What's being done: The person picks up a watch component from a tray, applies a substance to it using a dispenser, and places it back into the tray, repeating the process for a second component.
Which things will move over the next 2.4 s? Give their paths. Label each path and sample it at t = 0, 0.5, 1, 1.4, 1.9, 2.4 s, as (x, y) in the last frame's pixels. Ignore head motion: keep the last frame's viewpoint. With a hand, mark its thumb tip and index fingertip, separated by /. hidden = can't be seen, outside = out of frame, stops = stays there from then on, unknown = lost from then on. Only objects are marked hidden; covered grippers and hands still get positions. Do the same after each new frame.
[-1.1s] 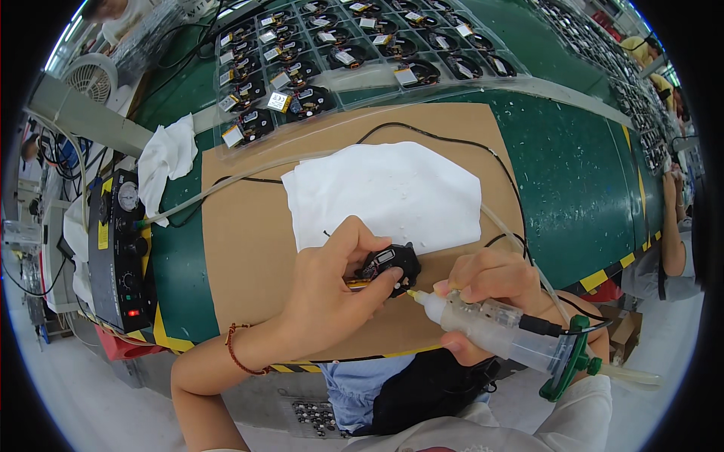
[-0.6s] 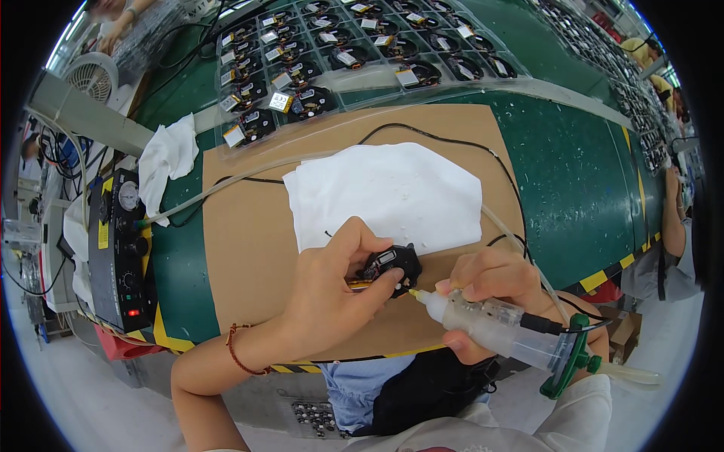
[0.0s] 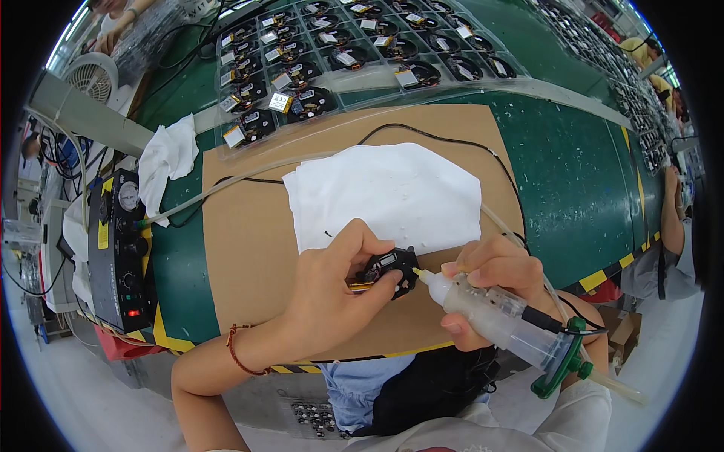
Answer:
right hand: (437, 329)/(463, 280) (436, 328)/(475, 274) (434, 328)/(470, 270) (432, 330)/(471, 270) stops

